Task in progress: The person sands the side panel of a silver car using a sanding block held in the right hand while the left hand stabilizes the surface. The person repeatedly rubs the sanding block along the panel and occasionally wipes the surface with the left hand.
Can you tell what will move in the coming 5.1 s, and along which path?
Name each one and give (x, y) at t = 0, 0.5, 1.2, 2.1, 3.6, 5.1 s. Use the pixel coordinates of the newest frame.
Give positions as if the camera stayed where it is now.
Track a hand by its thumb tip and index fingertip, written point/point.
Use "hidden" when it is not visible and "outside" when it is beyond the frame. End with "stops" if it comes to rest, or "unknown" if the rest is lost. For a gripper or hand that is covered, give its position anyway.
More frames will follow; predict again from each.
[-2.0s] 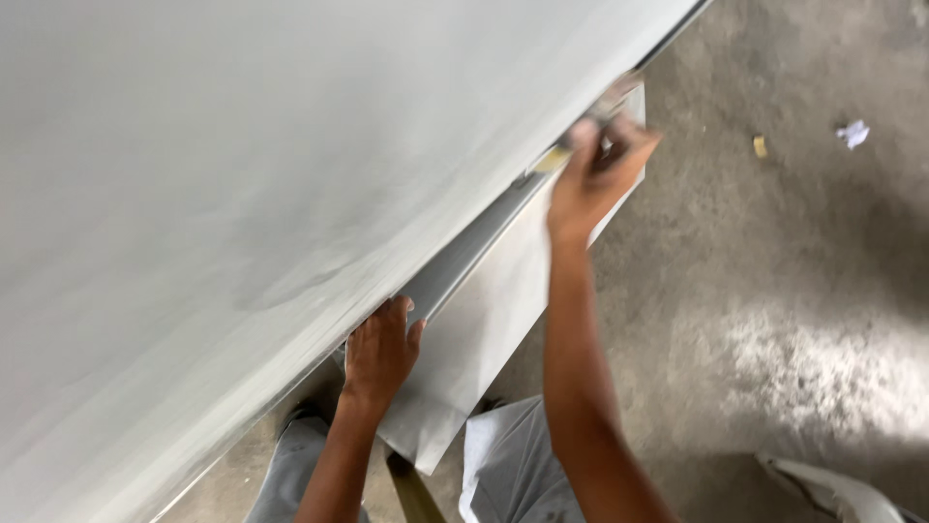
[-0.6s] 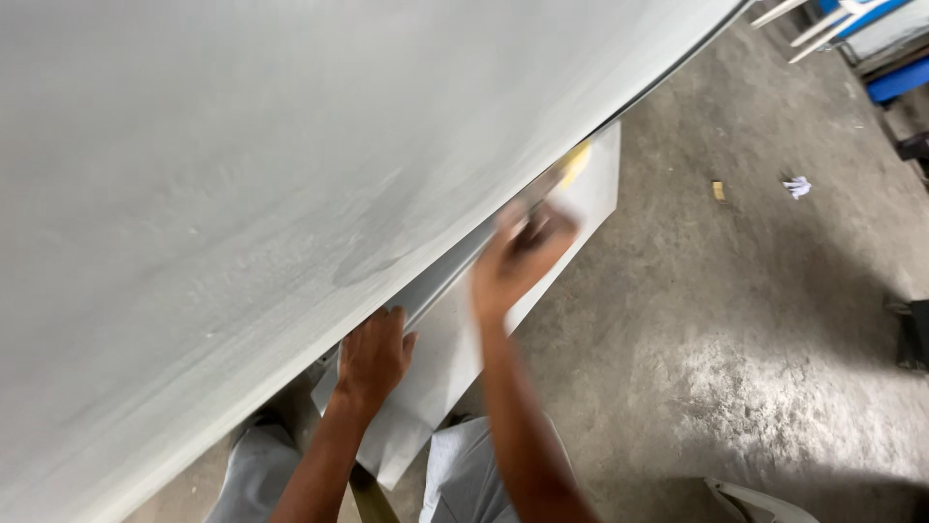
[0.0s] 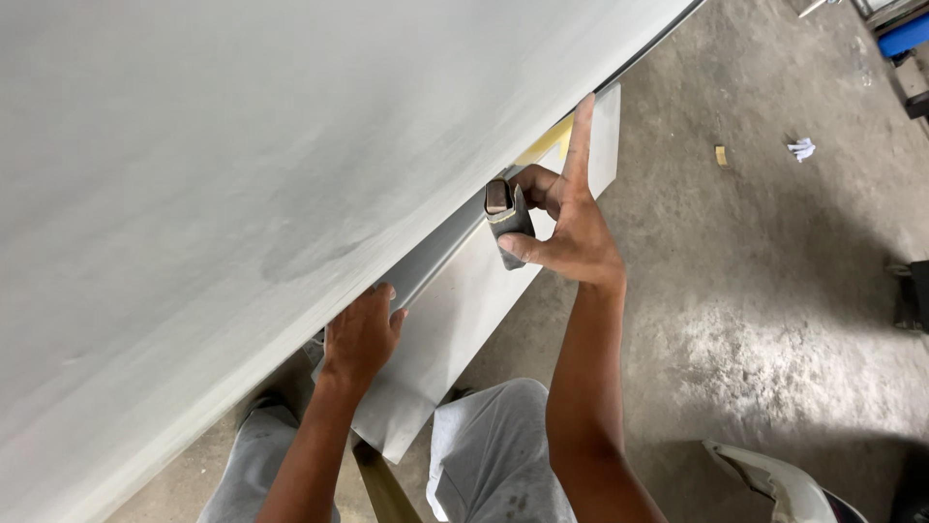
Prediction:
sanding block wrapped in grey sandpaper: (508, 222) (472, 272) (405, 277) (564, 143) (375, 249) (574, 97)
left hand: (406, 313)/(388, 295) (401, 312)/(385, 295) (413, 310)/(393, 286) (417, 304)/(397, 272) (443, 144)/(458, 84) (496, 66)/outside
right hand: (497, 234)/(599, 112) (466, 294)/(509, 170) (423, 273)/(460, 264) (545, 158)/(569, 157) (365, 252)/(391, 259) (550, 112)/(569, 113)

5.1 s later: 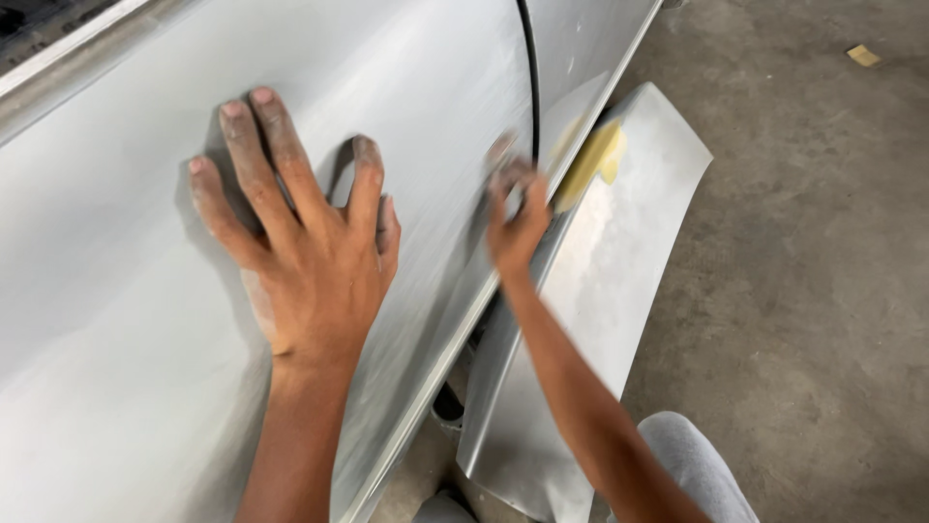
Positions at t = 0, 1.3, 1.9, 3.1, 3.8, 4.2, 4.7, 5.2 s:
sanding block wrapped in grey sandpaper: (504, 163) (479, 211) (538, 111) (517, 167) (433, 300) (515, 153) (523, 131) (536, 107)
left hand: (365, 210)/(341, 172) (410, 270)/(407, 246) (502, 341)/(508, 332) (453, 321)/(468, 324) (453, 328)/(463, 327) (466, 317)/(481, 319) stops
right hand: (495, 181)/(504, 176) (476, 228)/(490, 218) (526, 138)/(541, 127) (509, 181)/(517, 172) (440, 296)/(450, 288) (508, 172)/(524, 158) (507, 146)/(527, 142) (522, 112)/(545, 105)

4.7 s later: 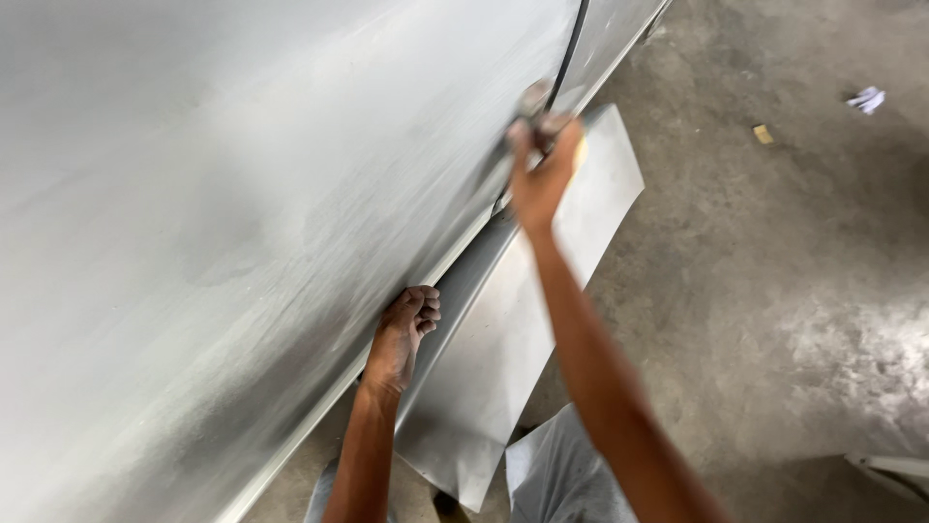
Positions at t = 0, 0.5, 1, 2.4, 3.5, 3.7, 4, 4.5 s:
sanding block wrapped in grey sandpaper: (531, 110) (544, 91) (559, 78) (423, 264) (466, 225) (517, 160) stops
left hand: (422, 288)/(438, 295) (419, 283)/(436, 290) (418, 290)/(433, 299) (418, 316)/(430, 307) (422, 308)/(438, 304) (421, 301)/(438, 300) (425, 293)/(443, 292) (427, 279)/(448, 285)
right hand: (511, 121)/(532, 122) (529, 91)/(552, 91) (547, 70)/(567, 67) (433, 272)/(447, 252) (459, 235)/(470, 225) (508, 167)/(521, 158) (506, 174)/(518, 152) (513, 173)/(524, 146)

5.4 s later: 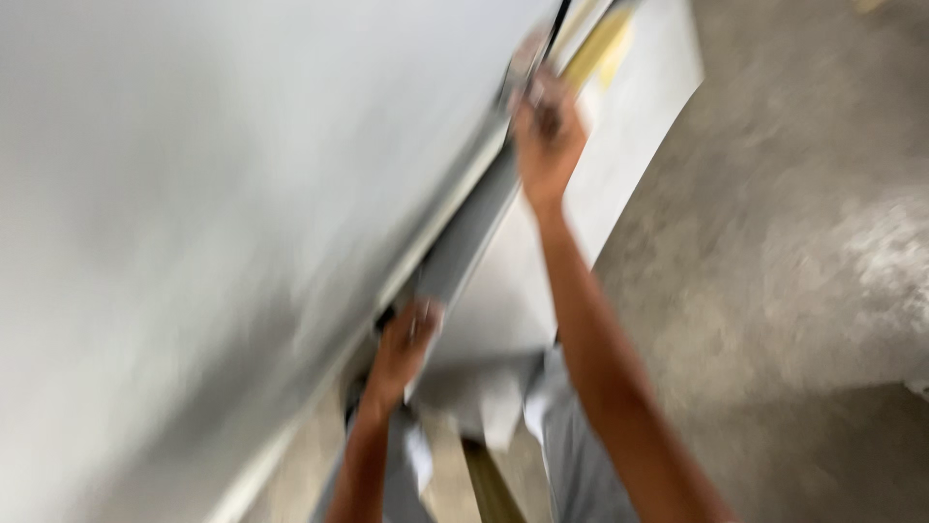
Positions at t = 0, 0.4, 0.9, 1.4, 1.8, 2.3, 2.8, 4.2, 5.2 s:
sanding block wrapped in grey sandpaper: (523, 70) (508, 111) (442, 175) (392, 229) (493, 106) (523, 59) (562, 6) (382, 207) (523, 34)
left hand: (432, 294)/(437, 289) (431, 299)/(437, 297) (430, 311)/(435, 308) (438, 292)/(449, 288) (446, 281)/(456, 282) (449, 280)/(457, 279) (451, 285)/(457, 285) (454, 282)/(463, 282) (462, 276)/(469, 278)
right hand: (504, 103)/(522, 77) (502, 132)/(513, 115) (445, 194)/(453, 197) (417, 229)/(420, 232) (489, 131)/(502, 124) (510, 88)/(520, 78) (544, 3)/(562, 6) (417, 225)/(415, 221) (515, 74)/(540, 54)

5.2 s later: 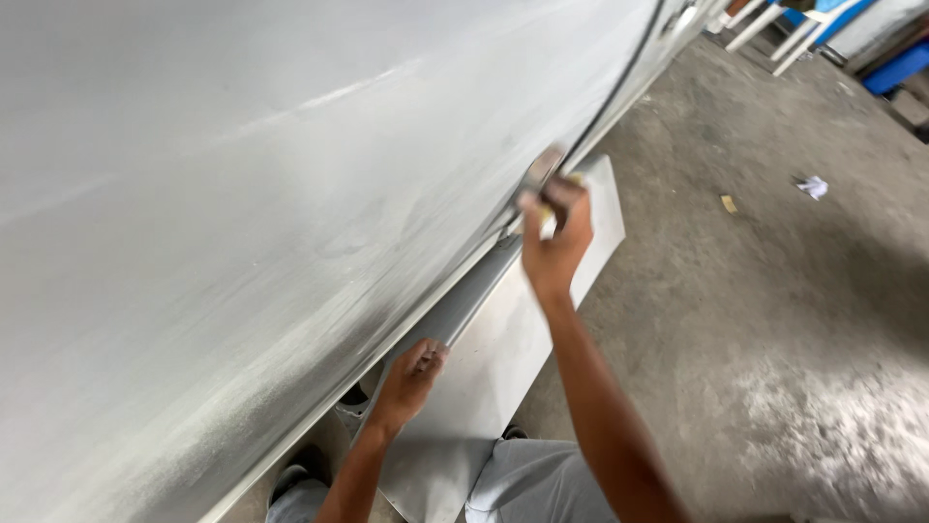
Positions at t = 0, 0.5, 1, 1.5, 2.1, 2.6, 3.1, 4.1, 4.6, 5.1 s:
sanding block wrapped in grey sandpaper: (537, 177) (504, 209) (509, 217) (462, 273) (408, 314) (387, 328) (433, 277) (501, 216) (510, 207) (519, 201)
left hand: (443, 353)/(447, 357) (437, 357)/(441, 360) (425, 361)/(429, 363) (429, 368)/(431, 370) (427, 379)/(429, 382) (423, 378)/(423, 360) (404, 376)/(409, 376) (411, 377)/(414, 377) (409, 380)/(412, 377) (416, 374)/(419, 374)
right hand: (528, 200)/(546, 192) (486, 233)/(515, 201) (499, 242)/(527, 228) (461, 283)/(477, 277) (426, 312)/(430, 307) (402, 329)/(415, 324) (420, 299)/(441, 283) (475, 242)/(488, 233) (484, 230)/(499, 223) (499, 224)/(510, 216)

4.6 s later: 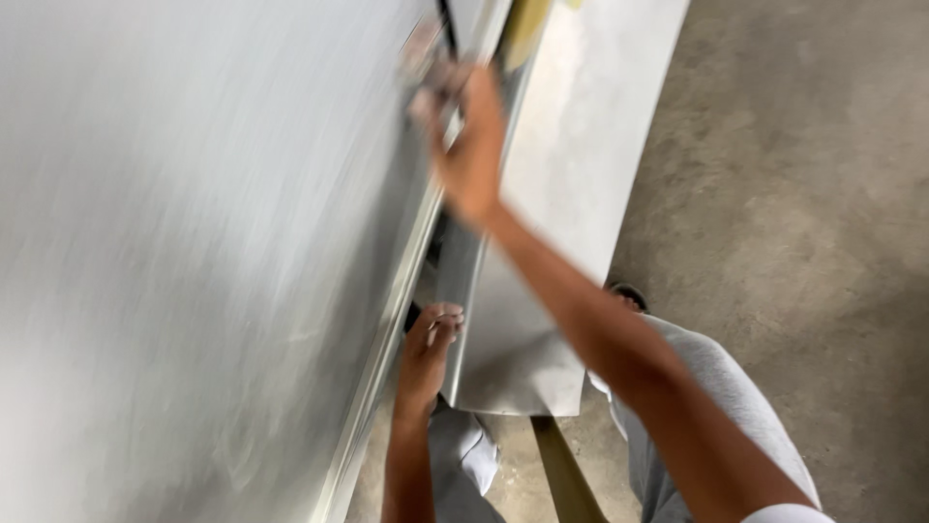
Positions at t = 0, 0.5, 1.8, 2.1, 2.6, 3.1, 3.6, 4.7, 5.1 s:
sanding block wrapped in grey sandpaper: (427, 61) (428, 47) (319, 337) (441, 36) (444, 55) (425, 66) (411, 98) (387, 132) (270, 442)
right hand: (412, 121)/(423, 99) (423, 100)/(426, 82) (323, 331)/(313, 343) (439, 12)/outside (437, 43)/(452, 2) (430, 73)/(436, 47) (427, 130)/(435, 91) (407, 153)/(427, 104) (306, 418)/(286, 456)

